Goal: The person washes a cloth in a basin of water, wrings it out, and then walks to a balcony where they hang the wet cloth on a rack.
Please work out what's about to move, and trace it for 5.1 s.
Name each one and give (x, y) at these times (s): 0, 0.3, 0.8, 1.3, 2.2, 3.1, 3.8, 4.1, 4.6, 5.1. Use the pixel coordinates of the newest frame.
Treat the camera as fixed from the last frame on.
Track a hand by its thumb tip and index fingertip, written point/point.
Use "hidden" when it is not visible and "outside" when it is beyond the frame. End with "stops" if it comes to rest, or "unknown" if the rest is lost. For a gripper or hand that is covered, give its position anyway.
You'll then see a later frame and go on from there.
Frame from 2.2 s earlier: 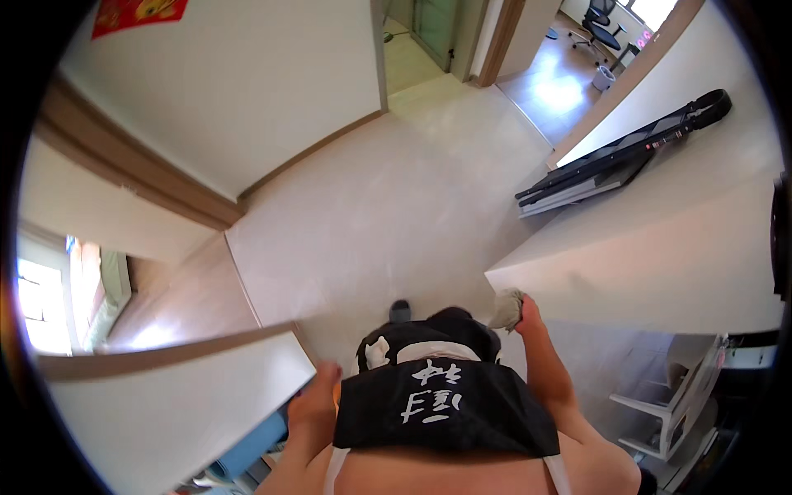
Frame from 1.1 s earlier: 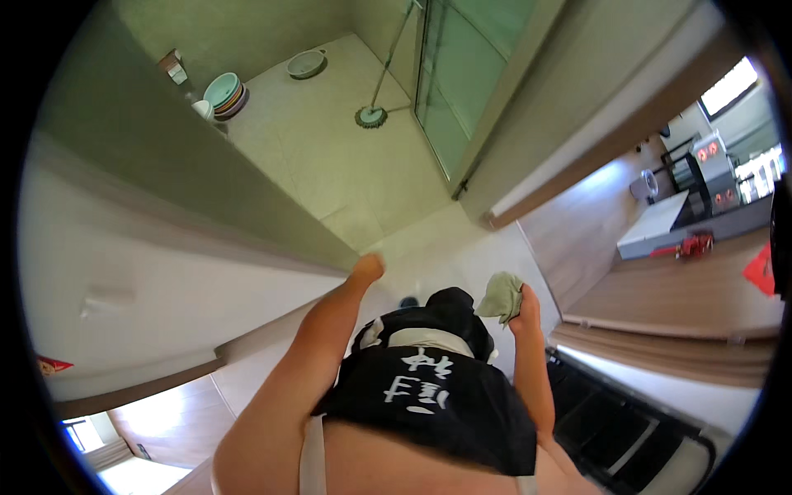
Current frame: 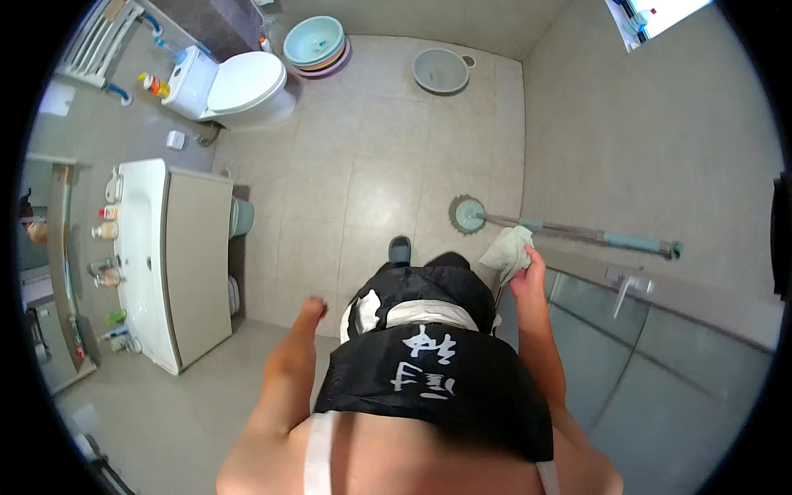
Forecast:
gray-green cloth: (507, 251) (510, 123) outside (502, 28) (489, 35) (482, 49) (490, 47) (476, 27) (486, 42) (497, 47)
left hand: (322, 303)/(320, 308) (415, 93)/(418, 99) outside (483, 30)/(487, 29) (482, 32)/(484, 29) (490, 40)/(493, 46) (494, 37)/(493, 44) (485, 29)/(489, 35) (492, 34)/(490, 41) (494, 34)/(491, 40)
right hand: (527, 244)/(518, 236) (529, 111)/(520, 107) outside (515, 44)/(517, 46) (499, 38)/(505, 36) (491, 36)/(493, 38) (502, 43)/(504, 42) (480, 20)/(482, 22) (493, 38)/(495, 40) (505, 46)/(509, 48)

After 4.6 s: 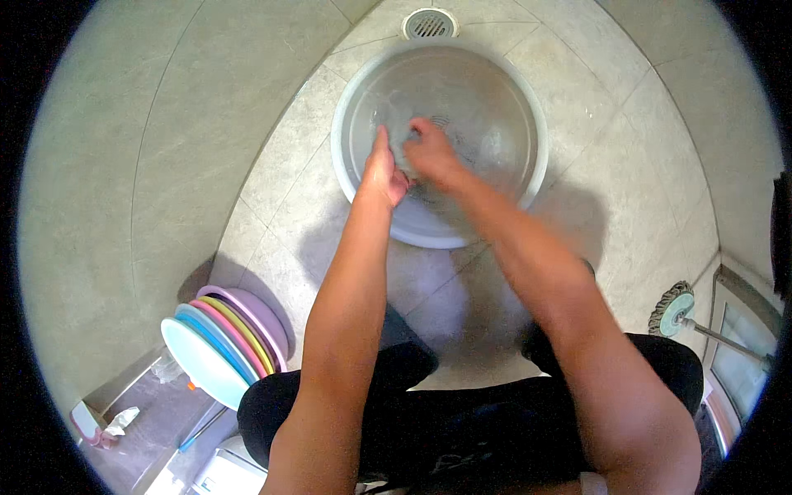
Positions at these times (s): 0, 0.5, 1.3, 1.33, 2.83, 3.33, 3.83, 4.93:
gray-green cloth: (400, 148) (430, 134) (366, 154) (358, 162) (425, 146) (393, 162) (359, 175) (417, 148)
left hand: (388, 125)/(400, 127) (396, 126)/(400, 128) (358, 145)/(383, 137) (355, 148)/(381, 138) (400, 125)/(411, 128) (385, 121)/(408, 121) (360, 146)/(388, 139) (403, 140)/(376, 133)
right hand: (406, 138)/(410, 124) (447, 116)/(454, 103) (350, 166)/(352, 153) (345, 169)/(349, 155) (439, 110)/(448, 99) (384, 137)/(396, 129) (371, 160)/(375, 144) (442, 122)/(457, 117)

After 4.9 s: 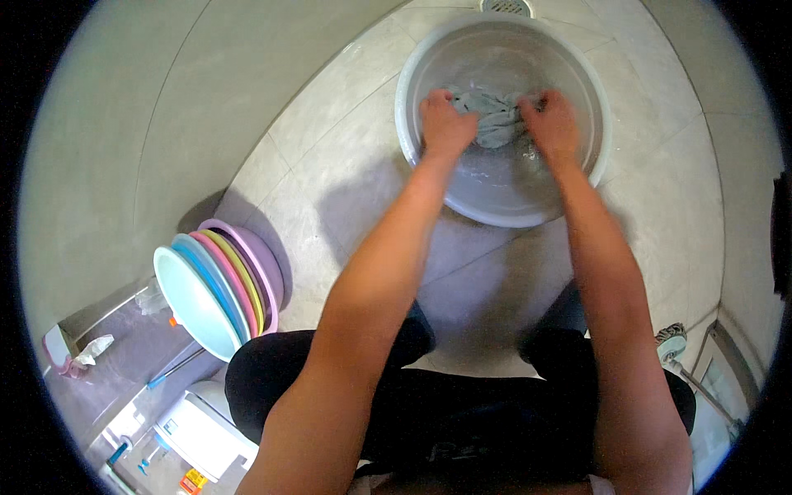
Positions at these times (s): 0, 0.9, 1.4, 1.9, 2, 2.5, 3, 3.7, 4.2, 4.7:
gray-green cloth: (494, 120) (429, 115) (461, 123) (493, 108) (494, 111) (484, 119) (479, 117) (442, 116) (470, 115) (457, 94)
left hand: (486, 106)/(457, 92) (451, 90)/(474, 95) (448, 85)/(469, 95) (468, 80)/(461, 88) (467, 82)/(473, 97) (462, 88)/(454, 97) (480, 80)/(489, 86) (434, 85)/(442, 95) (432, 84)/(450, 86) (431, 76)/(438, 85)
right hand: (528, 102)/(541, 103) (439, 105)/(442, 94) (476, 100)/(477, 92) (516, 97)/(530, 92) (486, 94)/(498, 88) (518, 88)/(530, 77) (487, 92)/(495, 88) (483, 87)/(490, 79) (441, 108)/(451, 98) (454, 97)/(460, 98)

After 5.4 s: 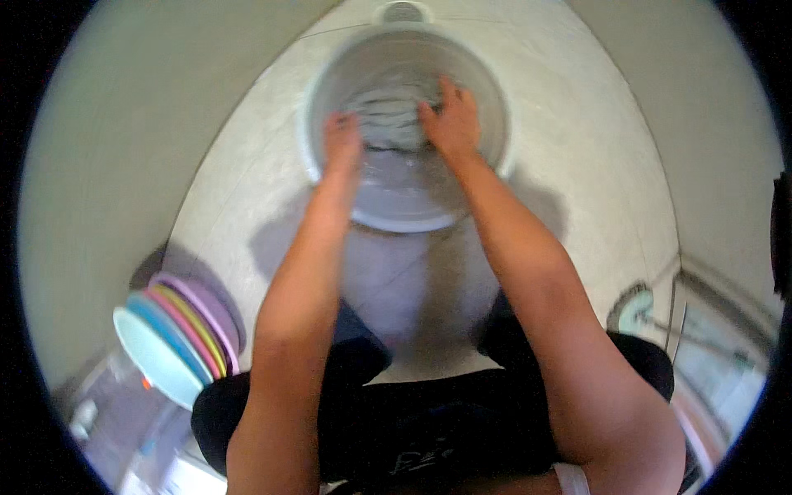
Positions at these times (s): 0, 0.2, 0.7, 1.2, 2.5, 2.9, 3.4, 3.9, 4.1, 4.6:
gray-green cloth: (391, 118) (400, 150) (473, 136) (476, 138) (436, 152) (379, 128) (400, 110) (425, 107) (399, 116) (427, 114)
left hand: (371, 103)/(365, 106) (361, 113)/(388, 116) (417, 111)/(417, 108) (448, 127)/(452, 120) (410, 102)/(422, 110) (369, 98)/(399, 95) (382, 91)/(399, 102) (396, 89)/(403, 93) (383, 106)/(397, 103) (411, 100)/(389, 91)
right hand: (440, 104)/(453, 83) (381, 141)/(378, 127) (473, 103)/(480, 85) (470, 103)/(476, 84) (424, 98)/(436, 99) (368, 128)/(371, 119) (419, 109)/(421, 92) (450, 85)/(460, 74) (392, 121)/(395, 105) (448, 88)/(457, 79)

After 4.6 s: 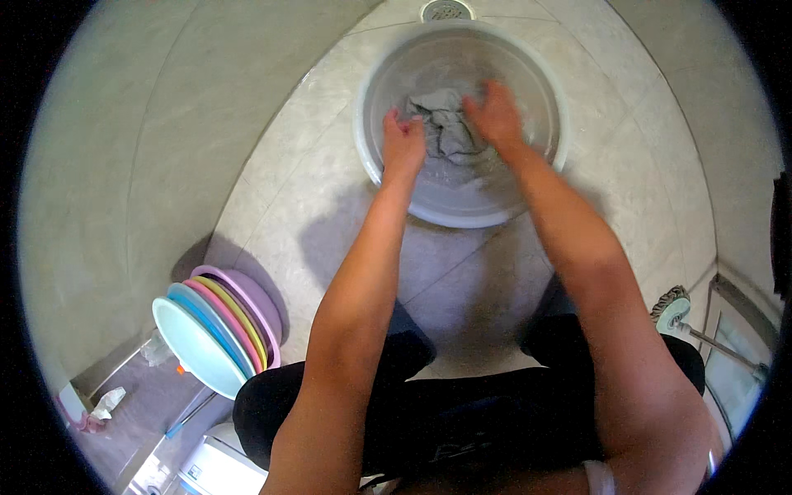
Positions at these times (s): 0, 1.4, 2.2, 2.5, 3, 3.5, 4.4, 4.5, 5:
gray-green cloth: (445, 124) (426, 121) (379, 109) (457, 120) (412, 129) (406, 113) (428, 123) (450, 108) (422, 130)
left hand: (429, 112)/(408, 105) (401, 105)/(418, 102) (401, 99)/(419, 99) (430, 91)/(441, 95) (424, 79)/(441, 87) (397, 87)/(407, 88) (417, 84)/(426, 91) (409, 83)/(411, 87) (413, 73)/(430, 88)
right hand: (462, 98)/(471, 88) (421, 117)/(427, 97) (378, 114)/(383, 97) (479, 83)/(486, 71) (421, 103)/(427, 99) (384, 114)/(390, 103) (444, 79)/(448, 64) (478, 72)/(489, 59) (422, 83)/(439, 79)

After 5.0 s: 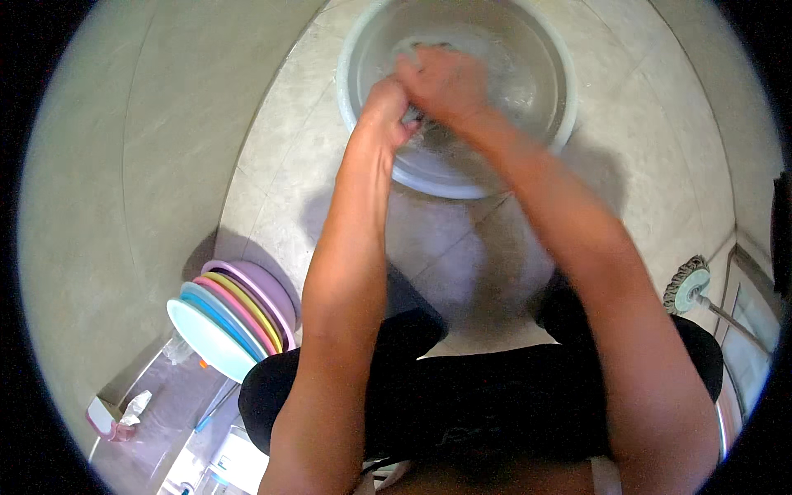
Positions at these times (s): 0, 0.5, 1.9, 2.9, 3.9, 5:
gray-green cloth: (415, 111) (352, 107) (406, 119) (445, 89) (420, 133) (477, 41)
left hand: (399, 55)/(419, 68) (379, 78)/(402, 71) (392, 70)/(422, 66) (412, 68)/(425, 83) (418, 58)/(446, 60) outside
right hand: (409, 64)/(426, 58) (345, 116)/(353, 96) (398, 91)/(399, 86) (459, 84)/(463, 68) (409, 87)/(409, 77) (476, 41)/(463, 13)

